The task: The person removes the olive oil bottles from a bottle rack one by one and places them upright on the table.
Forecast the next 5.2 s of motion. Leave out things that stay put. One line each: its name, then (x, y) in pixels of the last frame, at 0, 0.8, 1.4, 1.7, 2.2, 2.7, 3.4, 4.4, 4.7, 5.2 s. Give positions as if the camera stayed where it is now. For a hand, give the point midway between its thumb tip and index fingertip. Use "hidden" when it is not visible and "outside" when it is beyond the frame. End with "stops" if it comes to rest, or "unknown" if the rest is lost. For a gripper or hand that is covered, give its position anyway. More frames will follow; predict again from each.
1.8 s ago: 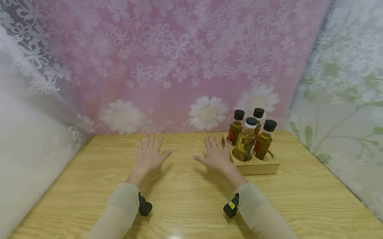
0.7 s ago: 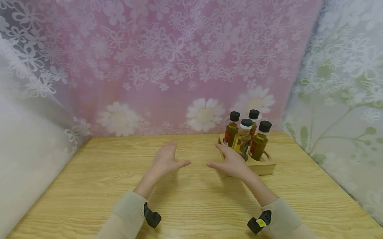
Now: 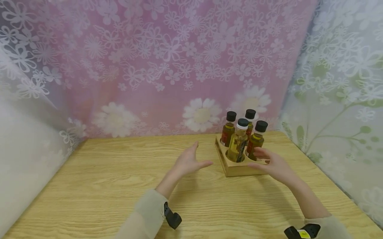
wooden four-hole bottle rack: (244, 160) (244, 160) (243, 161) (243, 161) (243, 160) (241, 161) (233, 162) (215, 162) (210, 162) (206, 163)
light oil bottle with white neck and black label: (238, 142) (238, 142) (238, 142) (238, 142) (238, 142) (235, 143) (227, 145) (206, 144) (202, 145) (197, 145)
dark olive oil bottle with red label: (228, 131) (228, 131) (228, 131) (228, 131) (228, 132) (227, 132) (218, 133) (199, 132) (194, 133) (190, 133)
dark olive oil bottle with red label: (256, 142) (256, 142) (256, 142) (256, 142) (256, 143) (254, 145) (246, 145) (226, 145) (221, 145) (217, 145)
dark olive oil bottle with red label: (249, 127) (249, 127) (249, 127) (249, 127) (249, 128) (248, 129) (239, 130) (220, 130) (215, 130) (211, 131)
left hand: (209, 150) (224, 153) (230, 155) (232, 156) (232, 156) (230, 157) (222, 158) (204, 158) (199, 158) (194, 159)
right hand: (256, 154) (269, 155) (264, 158) (264, 157) (263, 157) (263, 159) (254, 159) (235, 160) (230, 162) (226, 160)

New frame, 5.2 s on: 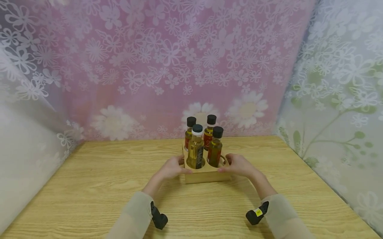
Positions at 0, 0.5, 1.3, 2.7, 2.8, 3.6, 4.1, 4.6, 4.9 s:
light oil bottle with white neck and black label: (196, 148) (194, 148) (194, 148) (195, 148) (195, 148) (190, 139) (169, 133) (146, 138) (137, 138)
left hand: (193, 162) (190, 162) (191, 161) (198, 144) (199, 144) (193, 131) (172, 127) (149, 132) (139, 132)

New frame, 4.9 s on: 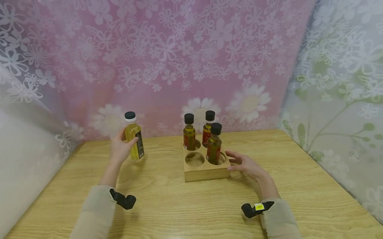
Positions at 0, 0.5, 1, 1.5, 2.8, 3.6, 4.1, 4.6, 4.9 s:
light oil bottle with white neck and black label: (135, 137) (127, 140) stops
left hand: (137, 131) (128, 133) (127, 135) (126, 134) (161, 129) (185, 129) (195, 130) stops

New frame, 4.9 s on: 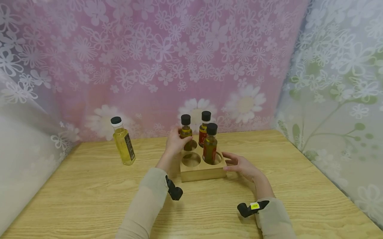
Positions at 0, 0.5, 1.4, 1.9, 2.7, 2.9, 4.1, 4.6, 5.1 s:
dark olive oil bottle with red label: (187, 134) (183, 133) (169, 128) (158, 135) (151, 141) stops
left hand: (192, 132) (189, 129) (175, 123) (164, 129) (156, 134) (156, 134) (153, 135) (162, 137) (179, 137)

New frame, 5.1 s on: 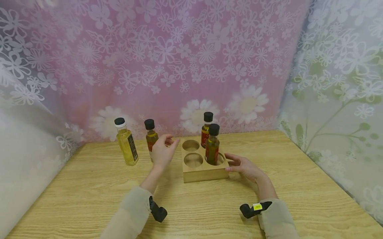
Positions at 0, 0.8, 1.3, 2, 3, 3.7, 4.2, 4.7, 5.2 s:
dark olive oil bottle with red label: (212, 147) (212, 147) (212, 147) (213, 147) (213, 142) (201, 139) (181, 141) (163, 145) (138, 151)
left hand: (181, 138) (209, 140) (216, 140) (218, 141) (220, 137) (209, 133) (190, 135) (170, 138) (145, 142)

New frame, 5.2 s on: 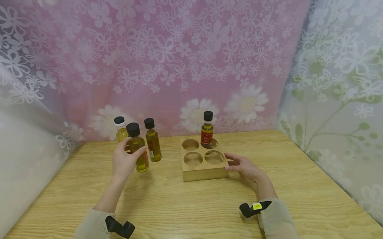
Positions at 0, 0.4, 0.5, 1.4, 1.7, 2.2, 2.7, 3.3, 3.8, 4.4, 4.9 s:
dark olive oil bottle with red label: (138, 150) (123, 155) (122, 155) (117, 160) stops
left hand: (145, 142) (129, 146) (127, 147) (122, 151) (121, 151) (113, 150) (134, 147) (170, 135) (188, 129) (199, 123) (208, 124)

